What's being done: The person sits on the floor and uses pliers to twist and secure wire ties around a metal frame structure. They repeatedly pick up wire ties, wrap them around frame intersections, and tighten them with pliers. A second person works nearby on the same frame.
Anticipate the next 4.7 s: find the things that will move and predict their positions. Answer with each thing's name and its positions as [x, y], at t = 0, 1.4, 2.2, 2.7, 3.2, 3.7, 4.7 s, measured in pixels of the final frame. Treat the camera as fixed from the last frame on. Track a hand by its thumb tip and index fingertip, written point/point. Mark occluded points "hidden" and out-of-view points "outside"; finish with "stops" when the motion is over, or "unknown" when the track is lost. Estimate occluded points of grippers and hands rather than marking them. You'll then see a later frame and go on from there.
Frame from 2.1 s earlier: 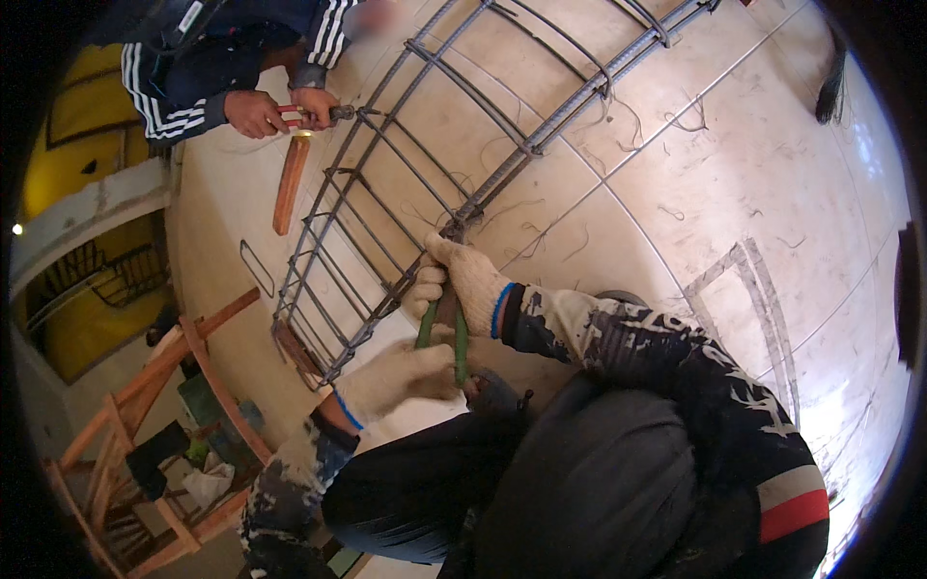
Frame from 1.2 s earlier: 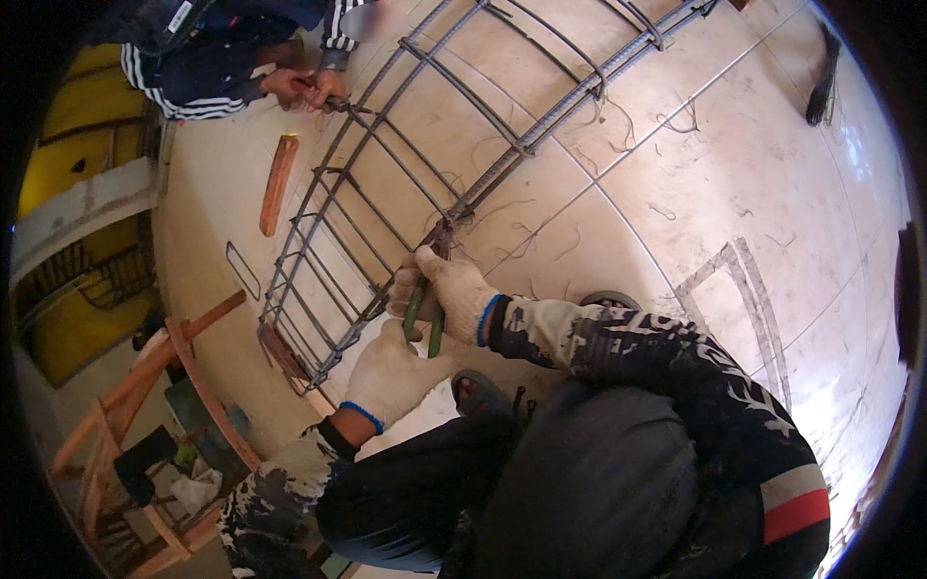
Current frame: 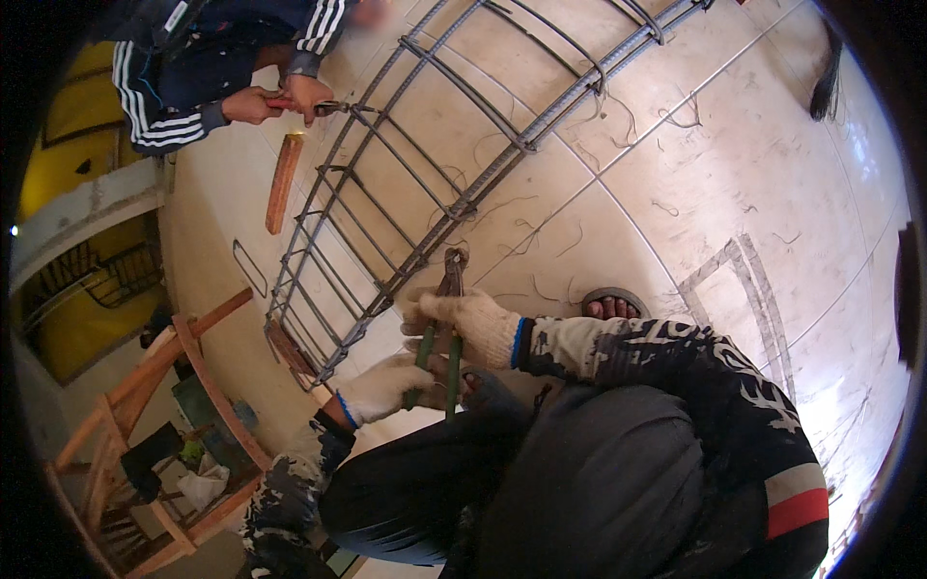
green-handled pliers: [446, 318] [768, 262] stops
thin wire tie: hidden [724, 144] [481, 261] [434, 252] [395, 272] [456, 297] [490, 235]
left hand: [438, 379]/[457, 374] [740, 176]/[733, 194] [444, 294]/[459, 298] [406, 292]/[412, 297] [393, 294]/[401, 303] [437, 336]/[442, 326] [466, 261]/[466, 273]
right hand: [420, 296]/[413, 302] [661, 291]/[656, 275] [509, 253]/[507, 211] [480, 190]/[484, 178] [509, 177]/[463, 145] [500, 285]/[461, 251] [564, 99]/[542, 110]

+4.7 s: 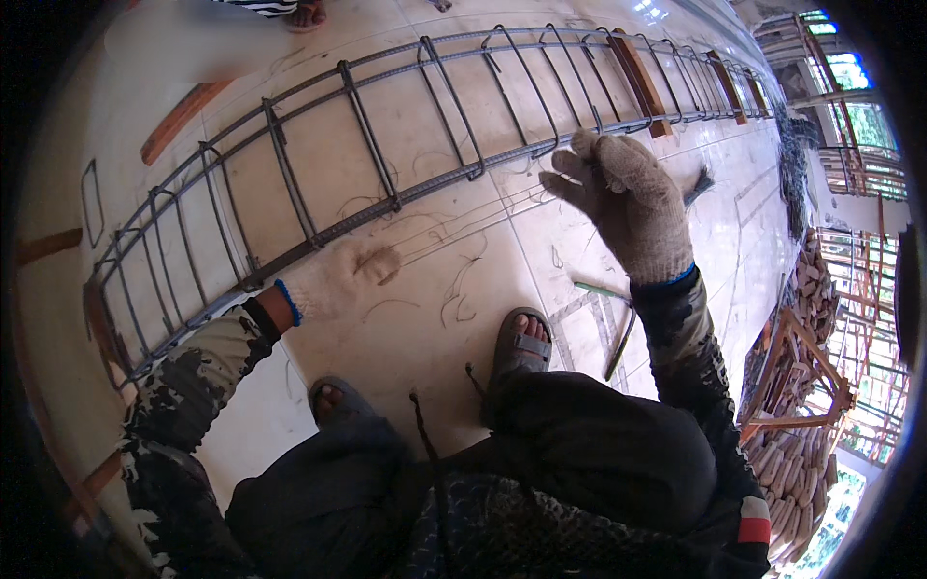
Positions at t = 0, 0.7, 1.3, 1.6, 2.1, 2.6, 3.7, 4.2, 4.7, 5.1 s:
green-handled pliers: [621, 311] [621, 311] [621, 311] [621, 311] [621, 311] [621, 311] [600, 310] [557, 272] [522, 238] [612, 268]
thin wire tie: [471, 227] [494, 248] [470, 246] [458, 276] [453, 277] [505, 253] [399, 211] [425, 230] [452, 249] [473, 263]
left hand: [401, 259]/[381, 279] [434, 274]/[423, 259] [444, 239]/[434, 271] [428, 272]/[413, 271] [402, 293]/[406, 284] [460, 279]/[443, 279] [391, 225]/[393, 233] [401, 166]/[405, 180] [399, 172]/[401, 184] [473, 275]/[460, 276]
right hand: [621, 144]/[588, 143] [631, 96]/[648, 160] [518, 233]/[519, 188] [500, 274]/[496, 267] [499, 280]/[500, 280] [547, 251]/[544, 267] [575, 317]/[612, 315] [559, 292]/[547, 259] [533, 257]/[516, 231] [599, 285]/[619, 267]

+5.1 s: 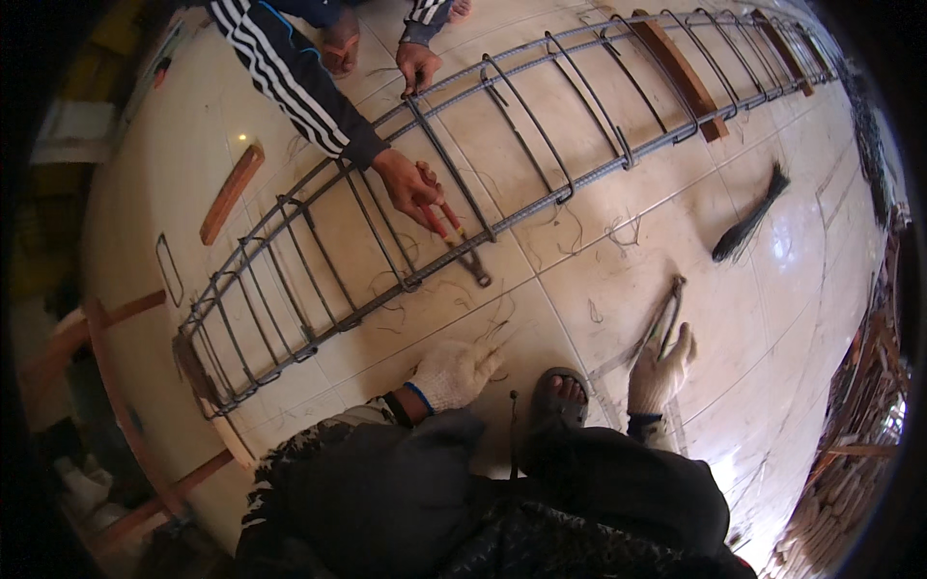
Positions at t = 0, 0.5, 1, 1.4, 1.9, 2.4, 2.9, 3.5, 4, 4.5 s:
green-handled pliers: [662, 321] [715, 319] stops
thin wire tie: [497, 336] [538, 365] [477, 240] [490, 242] [499, 251] [489, 227] [481, 240] [479, 233] [494, 224] [489, 239]
left hand: [493, 350]/[486, 347] [519, 372]/[507, 362] [440, 218]/[422, 219] [471, 212]/[472, 216] [490, 238]/[490, 227] [491, 259]/[492, 238] [496, 249]/[474, 239] [497, 245]/[477, 234] [493, 241]/[480, 230] [489, 246]/[481, 225]
right hand: [644, 343]/[670, 320] [566, 377]/[564, 367] [507, 274]/[499, 284] [503, 261]/[500, 259] [517, 266]/[514, 260] [500, 209]/[500, 203] [483, 231]/[488, 222] [484, 219]/[484, 212] [514, 245]/[504, 226] [501, 255]/[503, 248]

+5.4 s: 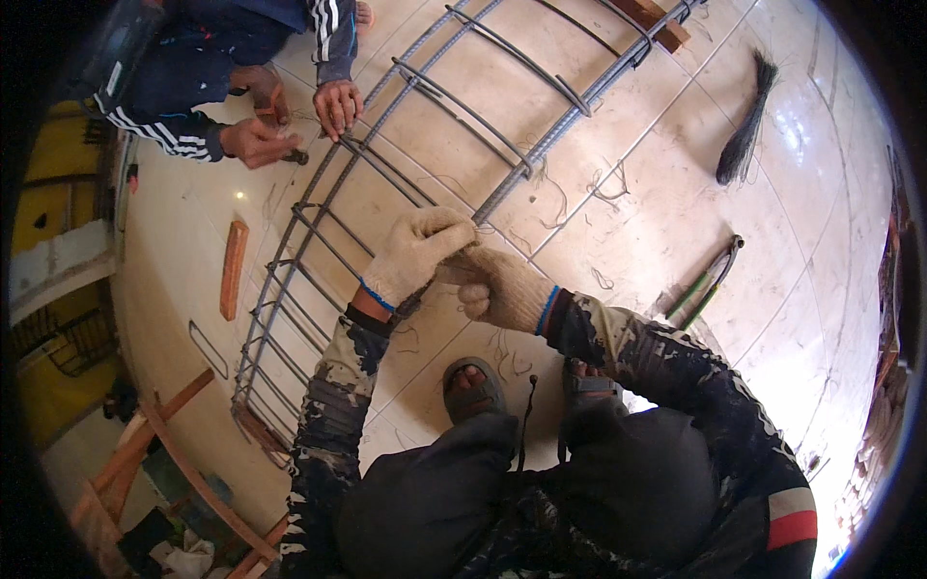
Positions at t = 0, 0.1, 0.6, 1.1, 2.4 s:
thin wire tie: [477, 236] [475, 235] [452, 251] hidden [460, 237]
left hand: [466, 233]/[472, 244] [461, 226]/[467, 237] [431, 242]/[436, 254] [507, 280]/[502, 274] [447, 244]/[426, 252]
right hand: [464, 259]/[439, 265] [457, 249]/[435, 251] [468, 258]/[458, 259] [444, 254]/[451, 239] [683, 284]/[700, 279]

